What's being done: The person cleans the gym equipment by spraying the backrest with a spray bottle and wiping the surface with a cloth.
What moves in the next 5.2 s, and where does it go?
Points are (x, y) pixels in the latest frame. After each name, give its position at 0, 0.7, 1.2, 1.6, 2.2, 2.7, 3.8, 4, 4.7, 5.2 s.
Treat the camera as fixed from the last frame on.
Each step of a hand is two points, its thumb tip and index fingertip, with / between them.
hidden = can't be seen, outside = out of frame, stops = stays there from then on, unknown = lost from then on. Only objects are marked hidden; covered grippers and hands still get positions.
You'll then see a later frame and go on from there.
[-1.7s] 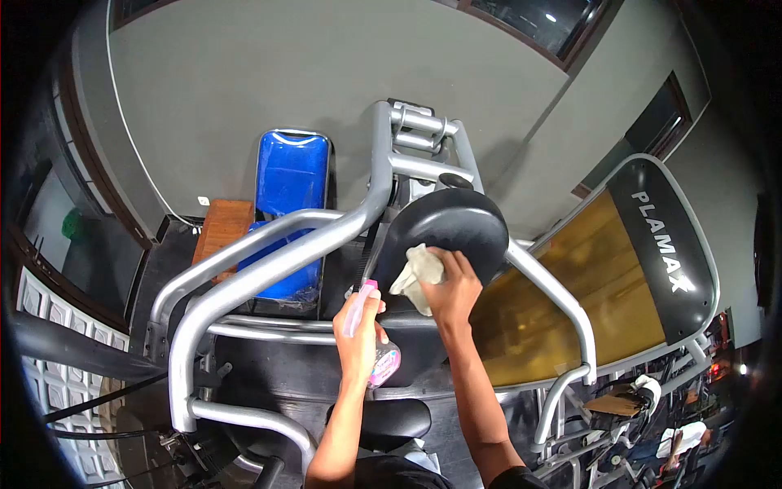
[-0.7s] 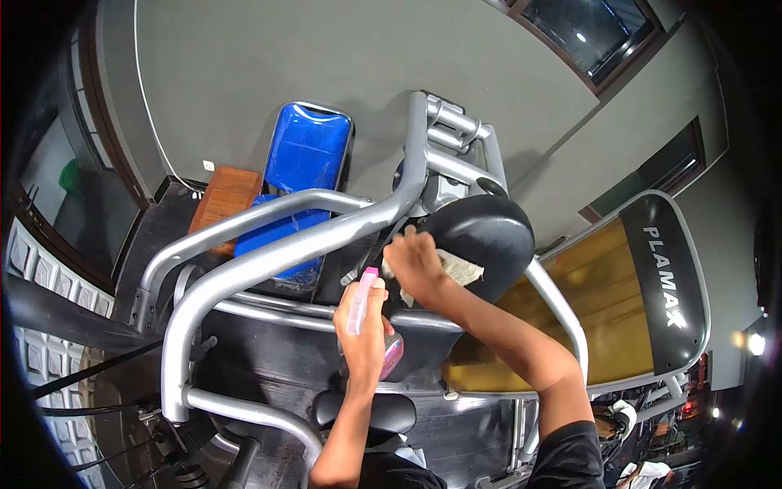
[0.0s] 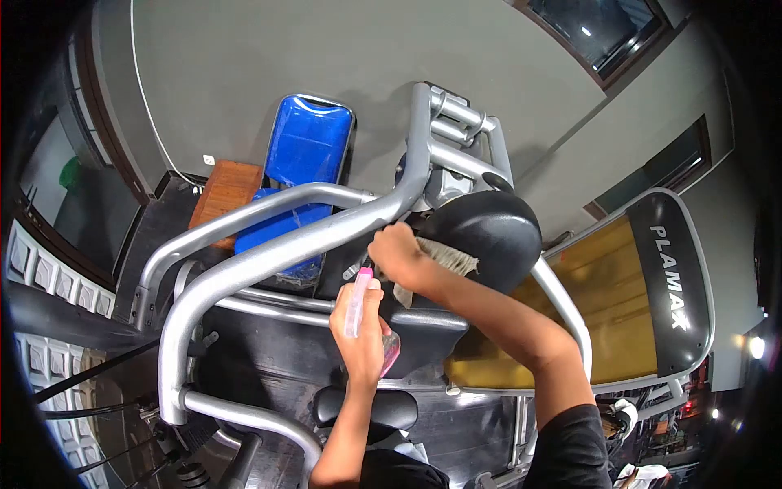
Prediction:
pink spray bottle: (374, 330) (380, 332) (392, 339) (399, 343) (408, 342) (410, 346) (426, 360) (429, 371) (460, 378) (469, 369)
cream cleaning cloth: (442, 262) (440, 309) (415, 303) (435, 305) (447, 306) (442, 321) (463, 316) (470, 323) (483, 323) (485, 324)
left hand: (371, 281)/(375, 276) (376, 281)/(378, 273) (396, 286)/(392, 280) (410, 291)/(407, 290) (421, 295)/(416, 303) (425, 300)/(419, 306) (447, 320)/(441, 324) (450, 332)/(445, 335) (477, 339)/(470, 336) (484, 331)/(474, 329)
right hand: (383, 257)/(385, 254) (407, 303)/(404, 296) (416, 299)/(419, 289) (437, 295)/(446, 285) (453, 294)/(464, 285) (446, 312)/(456, 300) (468, 309)/(478, 296) (474, 309)/(483, 299) (486, 308)/(495, 301) (486, 313)/(497, 304)

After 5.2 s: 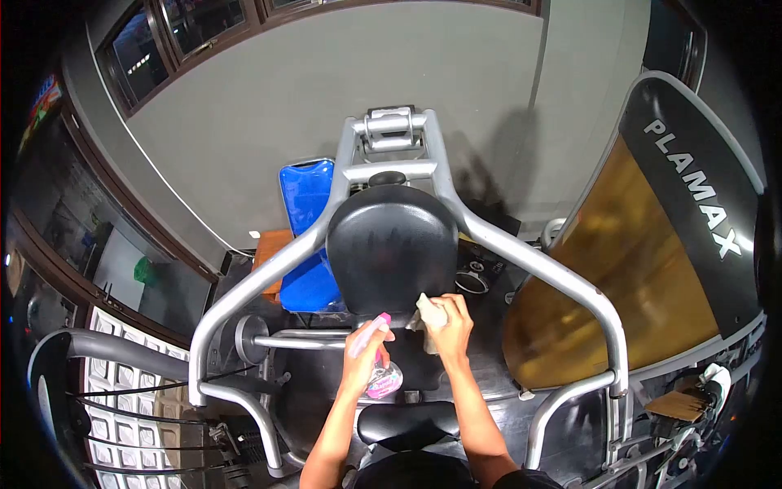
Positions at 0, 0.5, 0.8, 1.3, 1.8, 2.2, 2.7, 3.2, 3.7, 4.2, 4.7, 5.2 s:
pink spray bottle: (379, 362) (389, 364) (398, 363) (401, 357) (416, 362) (428, 363) (420, 368) (424, 364) (423, 366) (426, 356) (408, 370) (386, 376)
cream cleaning cloth: (428, 318) (432, 297) (442, 311) (447, 299) (457, 288) (455, 308) (455, 301) (456, 298) (447, 317) (455, 337) (439, 312) (434, 319)
left hand: (382, 323)/(390, 323) (393, 325)/(398, 331) (403, 325)/(407, 330) (399, 320)/(405, 325) (415, 343)/(420, 337) (428, 349)/(431, 343) (421, 345)/(420, 345) (427, 341)/(428, 344) (425, 343)/(427, 344) (432, 325)/(432, 327) (413, 339)/(413, 341) (390, 349)/(391, 351)
right hand: (429, 307)/(436, 295) (437, 287)/(449, 274) (446, 298)/(459, 288) (453, 284)/(460, 275) (467, 259)/(467, 251) (460, 292)/(462, 280) (457, 284)/(461, 271) (459, 276)/(461, 266) (458, 293)/(460, 287) (462, 317)/(462, 311) (439, 311)/(449, 296) (445, 308)/(456, 296)

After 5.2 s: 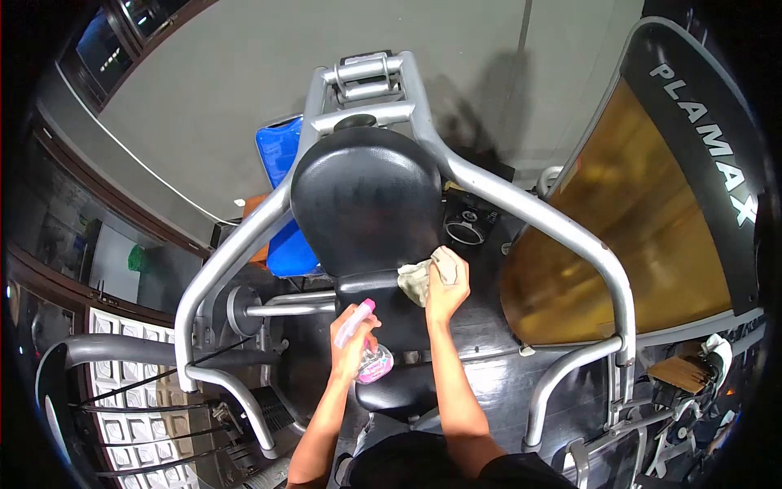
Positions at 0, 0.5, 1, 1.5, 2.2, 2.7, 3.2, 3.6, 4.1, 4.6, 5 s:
pink spray bottle: (368, 346) (350, 343) (336, 340) (315, 345) (313, 348) (307, 345) (303, 342) (296, 340) (294, 338) (291, 335) (285, 331)
cream cleaning cloth: (420, 278) (425, 269) (399, 286) (388, 287) (384, 286) (366, 297) (348, 294) (337, 288) (333, 294) (340, 300) (348, 262)
left hand: (370, 315)/(373, 317) (358, 314)/(361, 314) (343, 309)/(345, 313) (318, 316)/(321, 319) (317, 319)/(319, 322) (308, 316)/(313, 318) (301, 313)/(306, 315) (294, 313)/(299, 314) (294, 311)/(299, 313) (293, 310)/(294, 311) (286, 307)/(286, 308)
right hand: (432, 264)/(443, 250) (431, 257)/(443, 241) (401, 281)/(410, 267) (402, 266)/(411, 265) (399, 267)/(408, 264) (379, 277)/(387, 270) (349, 283)/(359, 274) (343, 284)/(343, 266) (338, 290)/(336, 271) (346, 301)/(339, 281) (305, 269)/(304, 261)

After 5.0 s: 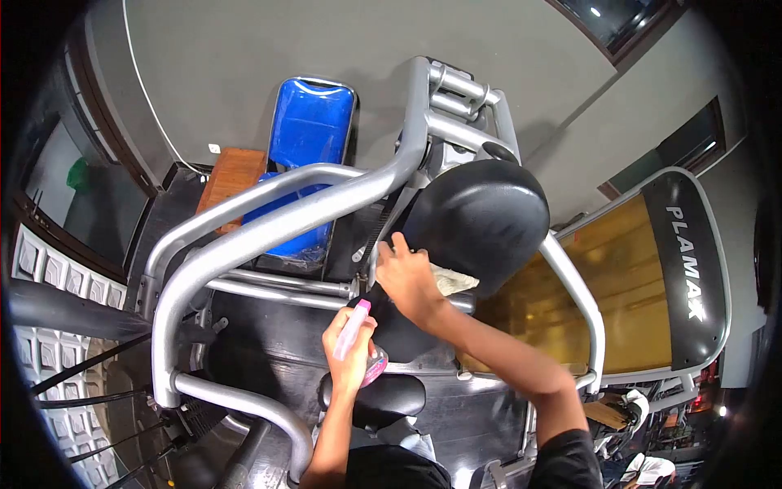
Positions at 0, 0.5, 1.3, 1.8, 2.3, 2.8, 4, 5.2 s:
pink spray bottle: (364, 347) (359, 343) (359, 343) (368, 350) (369, 352) (390, 363) (457, 387) (439, 345)
cream cleaning cloth: (448, 281) (419, 276) (382, 324) (372, 294) (412, 308) (406, 308) (484, 308) (486, 330)
left hand: (369, 318)/(370, 319) (364, 314)/(365, 320) (365, 316)/(366, 319) (369, 319)/(369, 321) (370, 321)/(369, 321) (396, 332)/(395, 333) (467, 355)/(462, 356) (454, 316)/(453, 317)
right hand: (385, 273)/(384, 263) (374, 274)/(370, 264) (371, 301)/(367, 291) (396, 287)/(388, 282) (440, 292)/(437, 290) (430, 289)/(425, 288) (495, 296)/(493, 289) (490, 320)/(494, 307)

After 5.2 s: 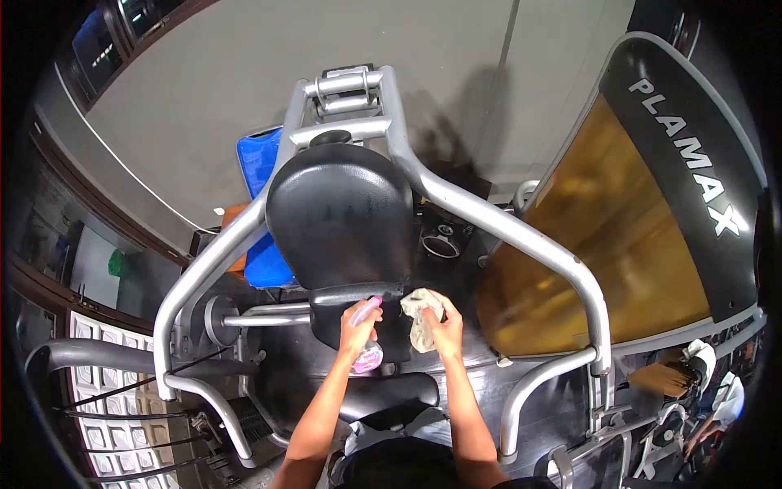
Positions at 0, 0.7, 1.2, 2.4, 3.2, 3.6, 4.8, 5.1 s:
pink spray bottle: (365, 339) (346, 329) (345, 329) (315, 353) (306, 354) (300, 351) (286, 355) (282, 353)
cream cleaning cloth: (422, 317) (399, 301) (403, 293) (393, 293) (376, 294) (367, 303) (329, 303) (331, 300)
left hand: (376, 307)/(379, 308) (367, 315)/(365, 315) (366, 312)/(365, 314) (326, 330)/(328, 330) (315, 327)/(318, 328) (308, 324)/(311, 326) (290, 329)/(292, 329) (284, 326)/(287, 329)
right hand: (423, 304)/(428, 289) (395, 302)/(400, 291) (398, 291)/(406, 281) (386, 292)/(394, 283) (369, 294)/(376, 285) (361, 303)/(369, 291) (327, 306)/(328, 294) (328, 300)/(331, 289)

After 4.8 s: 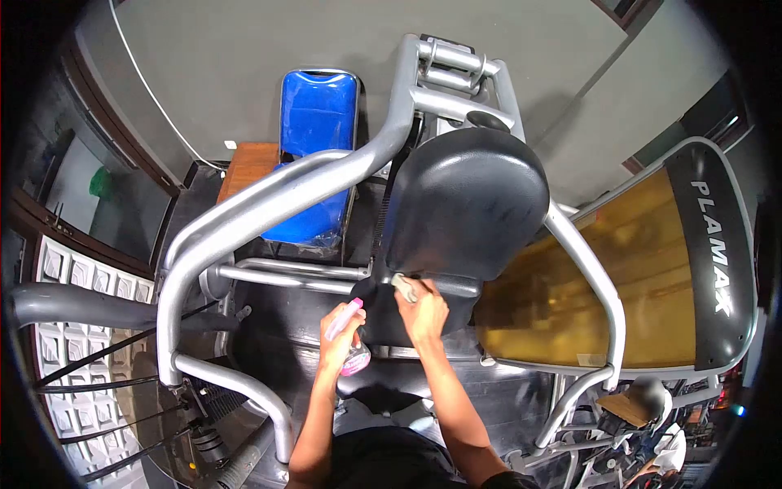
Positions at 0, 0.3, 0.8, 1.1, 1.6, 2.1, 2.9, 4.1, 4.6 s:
pink spray bottle: (351, 342) (347, 339) (344, 338) (337, 335) (331, 333) (328, 335) (340, 340) (359, 352) (363, 353)
cream cleaning cloth: (404, 287) (409, 285) (383, 298) (420, 291) (403, 287) (412, 287) (394, 294) (397, 293) (412, 300)
left hand: (361, 312)/(362, 312) (356, 307)/(357, 311) (354, 306)/(354, 311) (345, 299)/(346, 307) (338, 299)/(339, 311) (334, 301)/(335, 312) (347, 307)/(348, 312) (369, 318)/(369, 321) (370, 318)/(369, 322)
right hand: (401, 289)/(406, 276) (405, 284)/(411, 272) (380, 300)/(380, 284) (373, 282)/(371, 276) (363, 254)/(365, 253) (366, 278)/(367, 276) (391, 299)/(388, 285) (394, 295)/(400, 284) (408, 292)/(417, 286)

